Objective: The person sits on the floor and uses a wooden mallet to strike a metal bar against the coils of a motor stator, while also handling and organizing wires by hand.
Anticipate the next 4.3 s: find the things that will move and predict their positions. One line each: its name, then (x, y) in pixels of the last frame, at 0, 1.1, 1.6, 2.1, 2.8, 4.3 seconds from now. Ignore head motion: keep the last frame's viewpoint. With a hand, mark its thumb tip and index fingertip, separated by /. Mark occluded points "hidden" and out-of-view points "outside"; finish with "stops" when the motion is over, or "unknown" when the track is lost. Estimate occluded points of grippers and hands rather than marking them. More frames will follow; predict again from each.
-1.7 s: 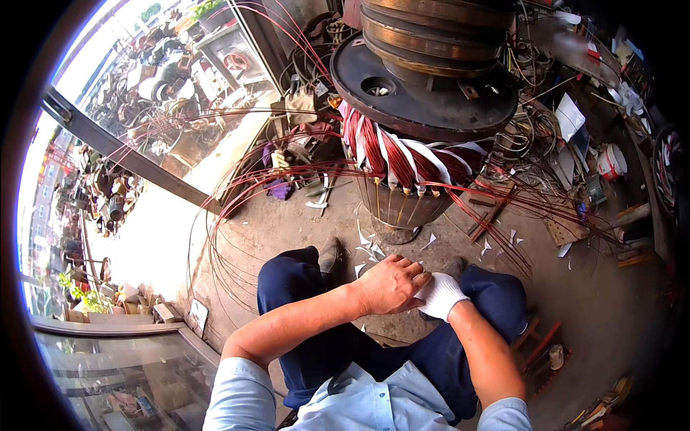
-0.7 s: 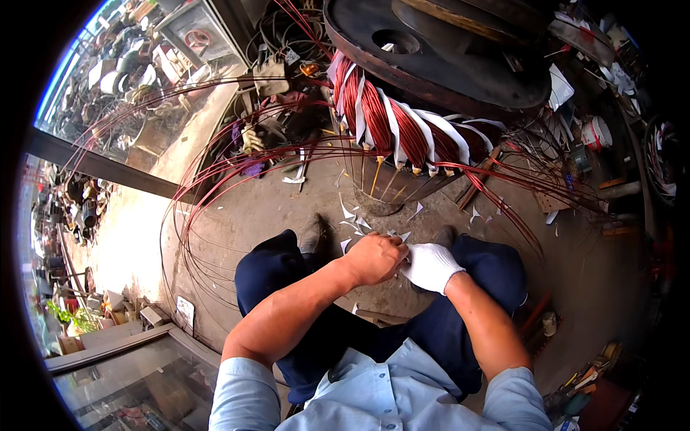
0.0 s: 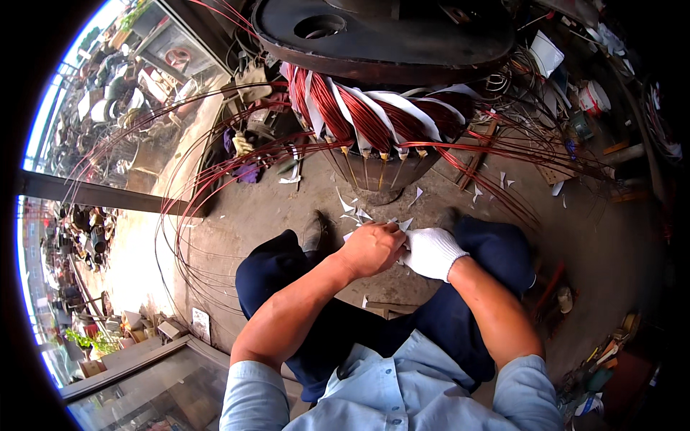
left hand: (401, 252)/(394, 244) (355, 237)/(358, 226) (324, 212)/(327, 211) (272, 214)/(272, 217) (277, 212)/(278, 217) (285, 187)/(283, 191)
right hand: (402, 250)/(411, 249) (351, 242)/(350, 237) (348, 252)/(346, 245) (361, 256)/(362, 251) (365, 255)/(368, 251) (374, 258)/(381, 250)

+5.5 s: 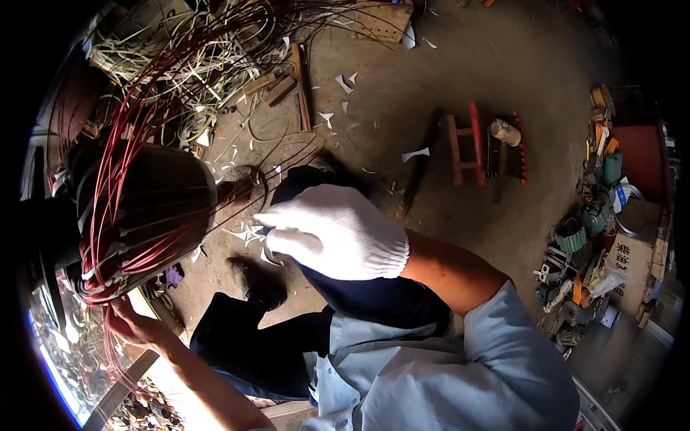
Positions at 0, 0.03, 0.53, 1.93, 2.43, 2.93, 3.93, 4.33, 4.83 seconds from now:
flat brown metal bar: (422, 164) (422, 164) (422, 164) (291, 150) (206, 302) (170, 320) (190, 293) (190, 296) (180, 299)
wooden mallet: (505, 138) (505, 138) (505, 138) (505, 138) (505, 138) (521, 121) (251, 358) (231, 362) (199, 376)
left hand: (111, 302)/(108, 295) (110, 307)/(107, 299) (104, 317)/(103, 314) (405, 246)/(403, 197) (190, 349)/(171, 352) (169, 357)/(164, 360) (164, 346)/(156, 342) (160, 347)/(150, 339) (155, 339)/(141, 324)
right hand: (281, 239)/(275, 215) (301, 216)/(291, 189) (400, 196)/(409, 199) (332, 371)/(328, 363) (483, 173)/(491, 170) (501, 155)/(498, 159) (257, 358)/(262, 344) (239, 353)/(238, 340) (215, 358)/(198, 339)

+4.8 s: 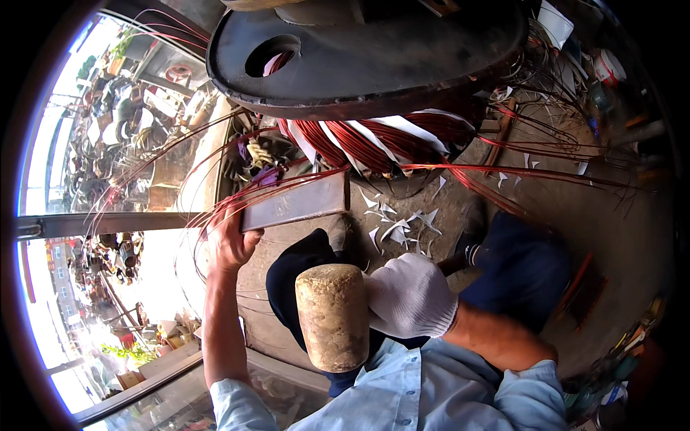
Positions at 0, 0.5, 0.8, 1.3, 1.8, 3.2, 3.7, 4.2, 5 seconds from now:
flat brown metal bar: (282, 206) (273, 204) (277, 203) (280, 203) (285, 198) (367, 351) (441, 404) (551, 293) (464, 306)
wooden mallet: (335, 317) (319, 317) (320, 330) (321, 318) (323, 285) (449, 282) (605, 237) (597, 375) (559, 371)
left hand: (265, 229)/(247, 199) (258, 226)/(245, 191) (262, 224)/(249, 191) (264, 224)/(252, 197) (268, 223)/(255, 200) (335, 339)/(326, 332) unknown
right hand: (358, 308)/(361, 280) (341, 289)/(351, 270) (345, 300)/(352, 292) (351, 290)/(362, 283) (342, 272)/(363, 268) (443, 305)/(441, 283) (529, 335)/(547, 286) (522, 388)/(569, 335) (493, 415)/(525, 363)

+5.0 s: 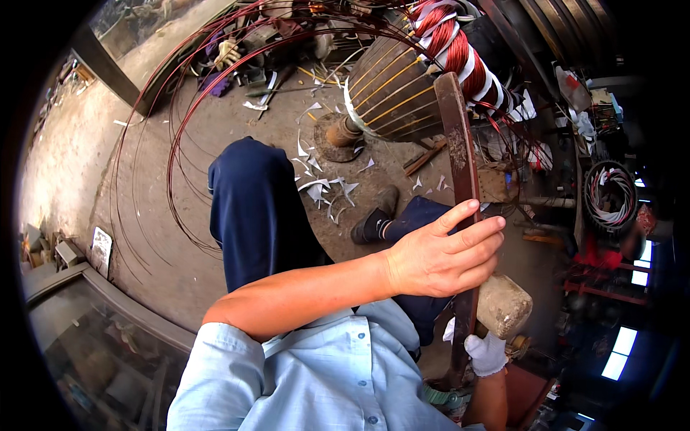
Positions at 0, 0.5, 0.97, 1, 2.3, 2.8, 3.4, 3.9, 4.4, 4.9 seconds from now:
flat brown metal bar: (467, 215) (467, 212) (463, 215) (463, 214) (466, 213) (400, 237) (365, 211) (369, 210) (371, 207) (561, 148)
wooden mallet: (501, 307) (497, 306) (520, 227) (522, 213) (524, 138) (470, 192) (401, 212) (403, 205) (414, 205) (464, 247)
left hand: (477, 263)/(485, 259) (469, 263)/(463, 257) (463, 261)/(456, 258) (463, 261)/(456, 257) (460, 263)/(456, 260) (405, 263)/(405, 258) (364, 208)/(364, 204) (364, 210)/(365, 202) (342, 180)/(317, 171) (544, 211)/(530, 126)
right hand: (465, 340)/(471, 302) (453, 341)/(466, 303) (499, 251)/(505, 229) (504, 234)/(505, 218) (515, 164)/(494, 168) (462, 217)/(452, 219) (399, 240)/(395, 239) (399, 240)/(387, 233) (408, 251)/(400, 238) (449, 281)/(447, 255)

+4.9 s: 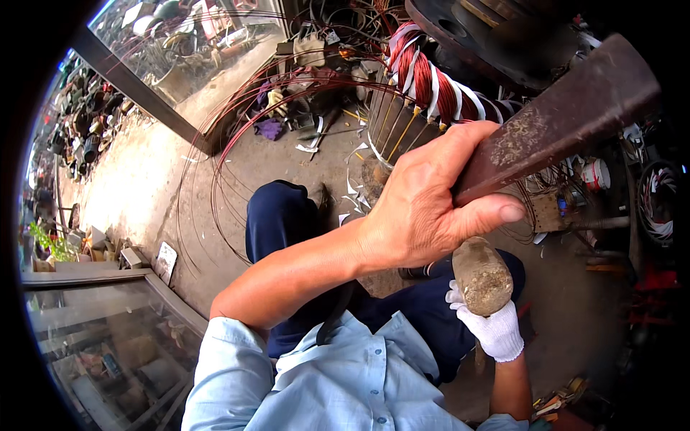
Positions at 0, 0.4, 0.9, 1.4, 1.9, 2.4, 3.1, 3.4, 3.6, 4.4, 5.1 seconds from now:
flat brown metal bar: (528, 140) (324, 136) (333, 124) (338, 125) (331, 125) (332, 127) (336, 142) (345, 144) (351, 148) (348, 184) (310, 197)
wooden mallet: (482, 277) (442, 247) (369, 213) (348, 205) (346, 192) (335, 216) (361, 249) (363, 246) (376, 243) (407, 236) (403, 221)
left hand: (516, 221)/(491, 128) (331, 154)/(303, 141) (335, 136)/(328, 111) (334, 139)/(327, 109) (330, 137)/(323, 114) (331, 139)/(323, 116) (338, 155)/(328, 137) (347, 158)/(334, 134) (351, 162)/(335, 133) (350, 202)/(335, 180) (310, 213)/(314, 174)
right hand: (464, 313)/(463, 285) (425, 277)/(439, 252) (372, 229)/(388, 215) (364, 215)/(377, 199) (375, 203)/(383, 184) (376, 215)/(377, 201) (379, 253)/(392, 232) (381, 248)/(393, 238) (387, 247)/(399, 239) (396, 263)/(403, 235) (395, 241)/(397, 236)

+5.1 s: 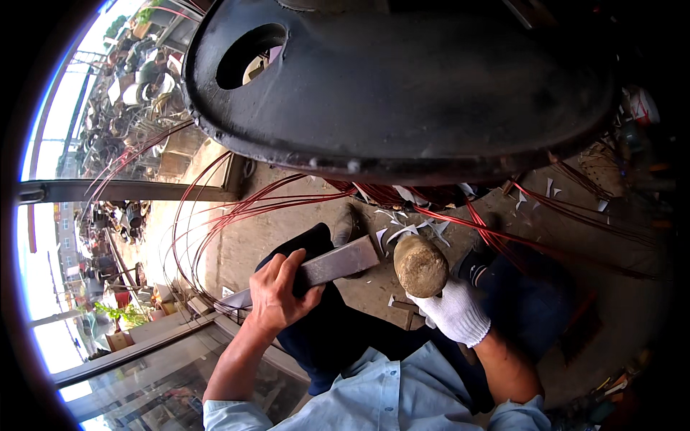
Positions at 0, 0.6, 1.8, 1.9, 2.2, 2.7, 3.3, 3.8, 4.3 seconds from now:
flat brown metal bar: (307, 274) (311, 276) (303, 287) (303, 287) (307, 284) (310, 282) (314, 279) (306, 284) (303, 287)
wooden mallet: (422, 269) (428, 267) (431, 303) (431, 303) (422, 291) (419, 275) (418, 274) (418, 278) (426, 288)
left hand: (314, 287)/(303, 251) (324, 284)/(312, 255) (327, 290)/(305, 267) (327, 290)/(305, 266) (329, 287)/(309, 264) (330, 285)/(312, 261) (333, 284)/(317, 261) (335, 287)/(316, 262) (333, 289)/(310, 266)
right hand: (412, 298)/(416, 287) (418, 295)/(423, 297) (413, 274)/(416, 284) (412, 274)/(416, 284) (412, 280)/(415, 285) (409, 282)/(411, 286) (408, 282)/(409, 288) (411, 283)/(412, 286) (415, 283)/(415, 286)

